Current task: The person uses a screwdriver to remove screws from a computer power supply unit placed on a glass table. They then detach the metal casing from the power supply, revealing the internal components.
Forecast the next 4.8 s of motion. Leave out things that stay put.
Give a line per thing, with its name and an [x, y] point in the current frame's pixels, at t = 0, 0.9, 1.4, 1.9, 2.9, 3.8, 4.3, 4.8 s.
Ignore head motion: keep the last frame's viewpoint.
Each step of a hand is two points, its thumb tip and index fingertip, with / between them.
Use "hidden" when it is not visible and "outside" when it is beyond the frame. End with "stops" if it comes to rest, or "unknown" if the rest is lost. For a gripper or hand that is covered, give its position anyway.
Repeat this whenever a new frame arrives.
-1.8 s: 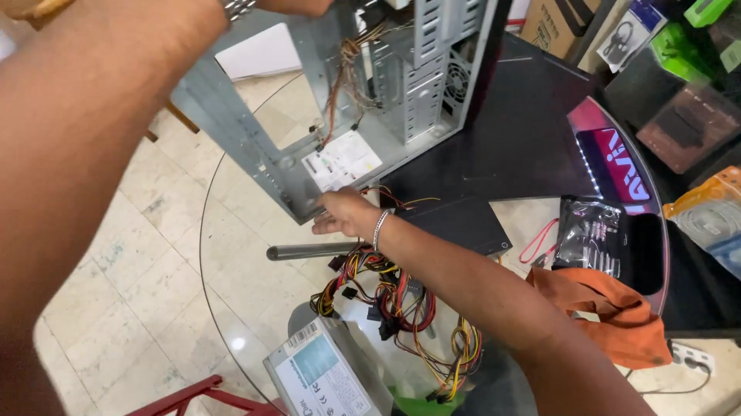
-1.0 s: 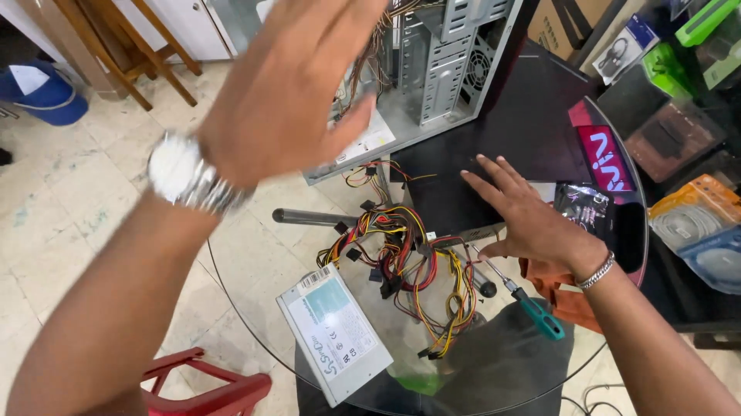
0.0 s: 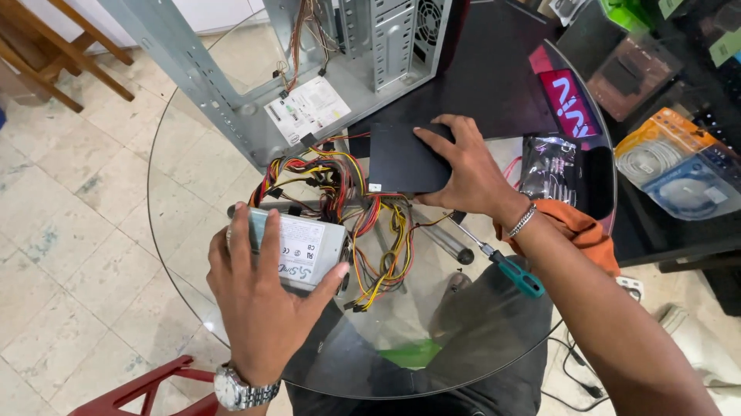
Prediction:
silver power supply with cables: [289, 248] [288, 260] [288, 260] [288, 260] [287, 283] [326, 322] [337, 326] [339, 312]
green-handled screwdriver: [514, 273] [526, 301] [469, 365] [454, 332] [412, 269] [447, 318] [472, 326] [498, 288]
long steel screwdriver bit: [468, 233] [483, 251] [427, 310] [425, 291] [375, 243] [415, 273] [433, 290] [466, 252]
left hand: [338, 264]/[273, 213] [435, 333]/[435, 323] [443, 317]/[443, 326] [445, 300]/[437, 312] [292, 318]/[269, 239] [348, 373]/[350, 373] [380, 367]/[378, 354] [382, 353]/[389, 327]
right hand: [413, 199]/[417, 129] [525, 305]/[530, 287] [482, 371]/[463, 353] [451, 351]/[438, 329] [393, 277]/[402, 261] [428, 318]/[426, 301] [456, 330]/[444, 301] [478, 289]/[485, 263]

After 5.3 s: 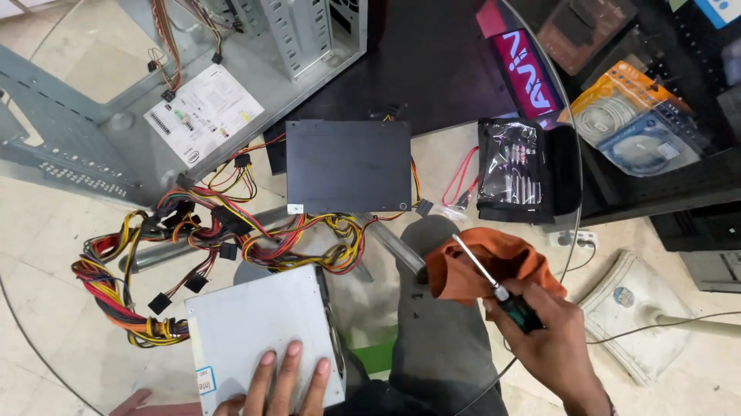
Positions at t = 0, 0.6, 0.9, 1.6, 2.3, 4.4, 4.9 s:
silver power supply with cables: [264, 344] [258, 329] [257, 325] [249, 326] [258, 336] [268, 346] [268, 346]
green-handled screwdriver: [516, 310] [619, 190] [573, 85] [493, 87] [561, 55] [500, 414] [480, 380]
orange cloth: [492, 263] [482, 278] stops
long steel screwdriver bit: [475, 261] [629, 119] [553, 34] [464, 39] outside [439, 394] [435, 377]
left hand: [317, 391]/[326, 361] [358, 370]/[328, 344] [373, 360]/[350, 332] [372, 357]/[355, 336] [388, 377]/[378, 362] unknown
right hand: [490, 305]/[504, 287] [584, 176]/[605, 177] [531, 101]/[574, 86] [482, 97]/[491, 80] [536, 69]/[555, 65] [469, 411]/[469, 399] [460, 373]/[459, 367]

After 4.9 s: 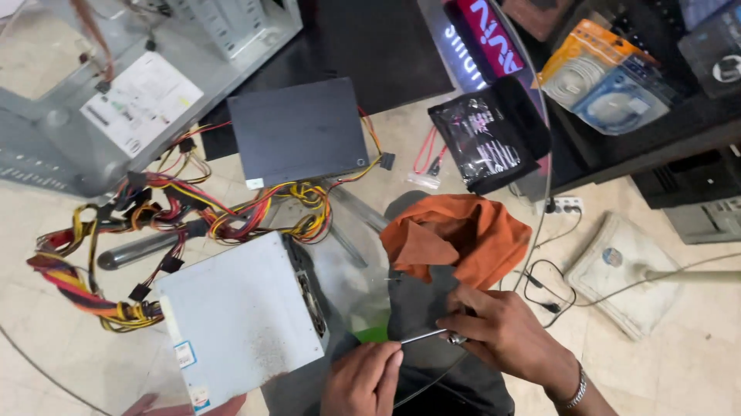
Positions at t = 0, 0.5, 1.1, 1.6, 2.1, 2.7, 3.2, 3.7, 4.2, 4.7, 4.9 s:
green-handled screwdriver: [463, 335] [466, 329] [542, 156] [542, 158] [532, 162] [491, 166] [495, 162] [495, 115] [487, 96] stops
black screwdriver bit pouch: [489, 135] [489, 135] [487, 133] [493, 132] [488, 134] [476, 134] [476, 135] [483, 143] [473, 139] stops
long steel screwdriver bit: [421, 337] [419, 315] [447, 312] stops
left hand: [400, 354]/[399, 347] [415, 346]/[409, 342] [480, 352]/[469, 349] [526, 248]/[509, 211] [496, 210]/[449, 154] [489, 212]/[448, 157] [487, 209]/[447, 155] [483, 197]/[434, 155] [471, 210]/[482, 176] stops
right hand: [443, 330]/[443, 325] [450, 333]/[444, 315] [509, 160]/[537, 170] [509, 159]/[522, 163] [509, 167]/[514, 155] [489, 176]/[490, 168] [491, 174]/[496, 168] [480, 135]/[473, 116] [483, 125]/[473, 114] [490, 120]/[468, 112] [488, 116]/[472, 108]

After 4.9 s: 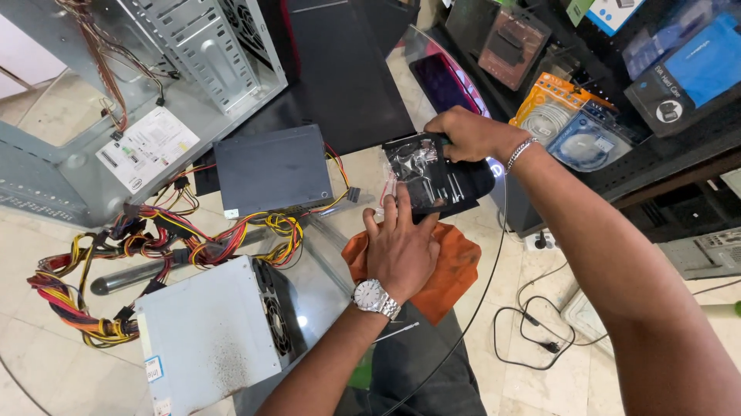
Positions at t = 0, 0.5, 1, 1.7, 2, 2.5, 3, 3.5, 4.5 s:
green-handled screwdriver: [442, 139] [442, 137] [437, 135] [443, 148] [443, 151] [454, 133] [513, 171] [521, 209] [454, 372]
black screwdriver bit pouch: [431, 176] [441, 178] [440, 178] [424, 186] [422, 187] [421, 186] [426, 186] [468, 159] [449, 170]
thin steel screwdriver bit: hidden hidden hidden hidden hidden [435, 161] [477, 155] [501, 161] [441, 310]
left hand: [428, 238]/[438, 205] [426, 232]/[407, 185] [428, 232]/[397, 182] [427, 217]/[360, 168] [411, 207]/[348, 162] [410, 206]/[352, 166] [411, 200]/[364, 162] [441, 180]/[447, 160] [439, 334]/[441, 330]
right hand: [443, 154]/[429, 148] [435, 159]/[419, 143] [424, 158]/[418, 141] [426, 169]/[426, 159] [424, 172]/[422, 157] [443, 161]/[442, 150] [488, 148]/[488, 156] [515, 165]/[512, 173] [464, 345]/[447, 347]

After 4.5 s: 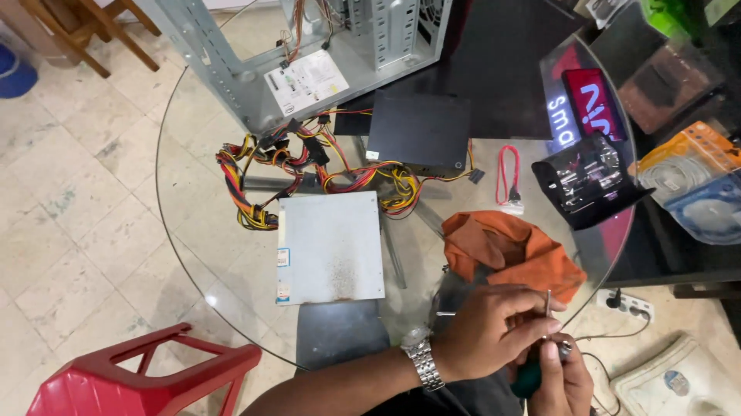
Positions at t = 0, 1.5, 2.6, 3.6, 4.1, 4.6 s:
silver power supply with cables: [331, 248] [331, 248] [331, 248] [331, 248] [339, 264] [358, 272]
green-handled screwdriver: [533, 370] [504, 380] [498, 396] [558, 410] [597, 386] [604, 318]
thin steel screwdriver bit: [548, 305] [481, 331] [468, 352] [522, 342] [507, 305] [482, 297]
left hand: [556, 320]/[554, 319] [500, 332]/[507, 341] [486, 351]/[501, 364] [356, 298]/[360, 276] [372, 346]/[364, 224] [385, 327]/[400, 232]
right hand: [553, 348]/[530, 345] [482, 375]/[467, 352] [475, 386]/[462, 373] outside/[541, 384] [571, 391]/[589, 371] [615, 328]/[611, 304]

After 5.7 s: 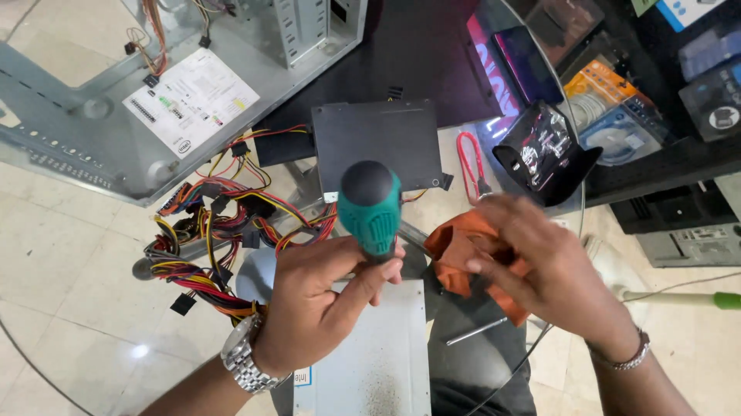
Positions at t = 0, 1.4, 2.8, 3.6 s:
green-handled screwdriver: [370, 210] [343, 150] [432, 204] [543, 268]
orange cloth: [472, 257] [429, 70] stops
thin steel screwdriver bit: hidden [363, 265] [398, 308] [439, 293]
red SATA cable in bag: [472, 168] [472, 168] [466, 161] [449, 177]
left hand: [393, 263]/[400, 267] [364, 240]/[379, 237] [416, 282]/[416, 284] [417, 329]/[418, 291]
right hand: [478, 265]/[477, 213] [473, 277]/[470, 264] [478, 193]/[477, 182] [503, 303]/[603, 236]

